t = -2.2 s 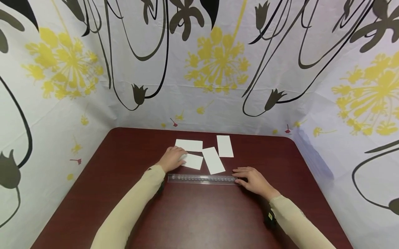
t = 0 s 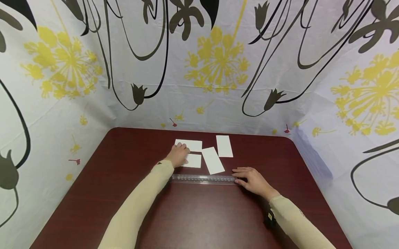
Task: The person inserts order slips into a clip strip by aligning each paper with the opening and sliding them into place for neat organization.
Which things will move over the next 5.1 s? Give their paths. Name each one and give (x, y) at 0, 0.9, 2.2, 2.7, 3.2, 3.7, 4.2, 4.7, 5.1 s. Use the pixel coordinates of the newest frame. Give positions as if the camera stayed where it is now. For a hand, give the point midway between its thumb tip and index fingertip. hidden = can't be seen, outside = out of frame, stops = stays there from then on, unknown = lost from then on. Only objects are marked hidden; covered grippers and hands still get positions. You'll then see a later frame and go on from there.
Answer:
white paper order slip: (187, 160) (187, 160) (185, 163) (186, 163) (185, 160) (184, 156) (178, 152) (167, 160) (161, 167)
left hand: (192, 158) (192, 158) (190, 156) (190, 155) (188, 152) (184, 148) (175, 148) (164, 156) (158, 164)

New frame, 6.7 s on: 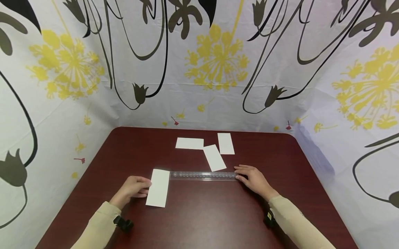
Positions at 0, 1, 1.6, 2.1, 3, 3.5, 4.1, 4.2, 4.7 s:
white paper order slip: (158, 188) (160, 187) (160, 189) (162, 189) (164, 190) stops
left hand: (154, 184) (156, 184) (156, 186) (158, 185) (162, 178) (171, 188) (171, 196) stops

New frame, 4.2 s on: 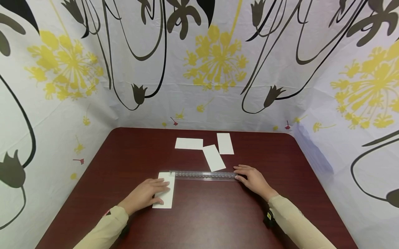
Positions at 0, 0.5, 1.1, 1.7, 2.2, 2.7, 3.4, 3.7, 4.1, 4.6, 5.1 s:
white paper order slip: (164, 190) (165, 190) (167, 191) (164, 190) (166, 190) (167, 190) (169, 190) stops
left hand: (170, 196) (172, 196) (174, 196) (173, 197) (174, 196) (176, 196) (179, 196) stops

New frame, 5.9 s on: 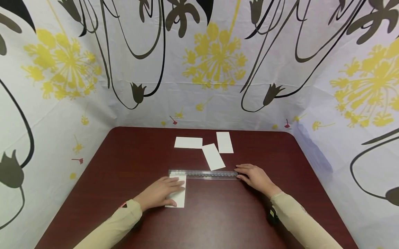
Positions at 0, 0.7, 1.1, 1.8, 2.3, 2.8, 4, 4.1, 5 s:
white paper order slip: (176, 190) (179, 190) (181, 189) (182, 189) (186, 189) (191, 190) (196, 190) stops
left hand: (184, 197) (187, 197) (189, 197) (190, 197) (193, 197) (198, 197) (203, 197) (203, 197) (206, 198)

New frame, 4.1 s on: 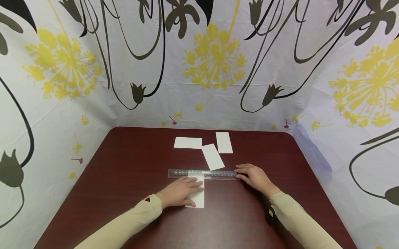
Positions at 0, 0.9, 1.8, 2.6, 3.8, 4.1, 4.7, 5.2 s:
white paper order slip: (196, 190) (198, 189) (201, 190) (206, 189) (209, 189) (210, 190) (214, 190) (214, 190)
left hand: (203, 197) (206, 198) (208, 198) (213, 197) (216, 197) (218, 198) (221, 198) (222, 198)

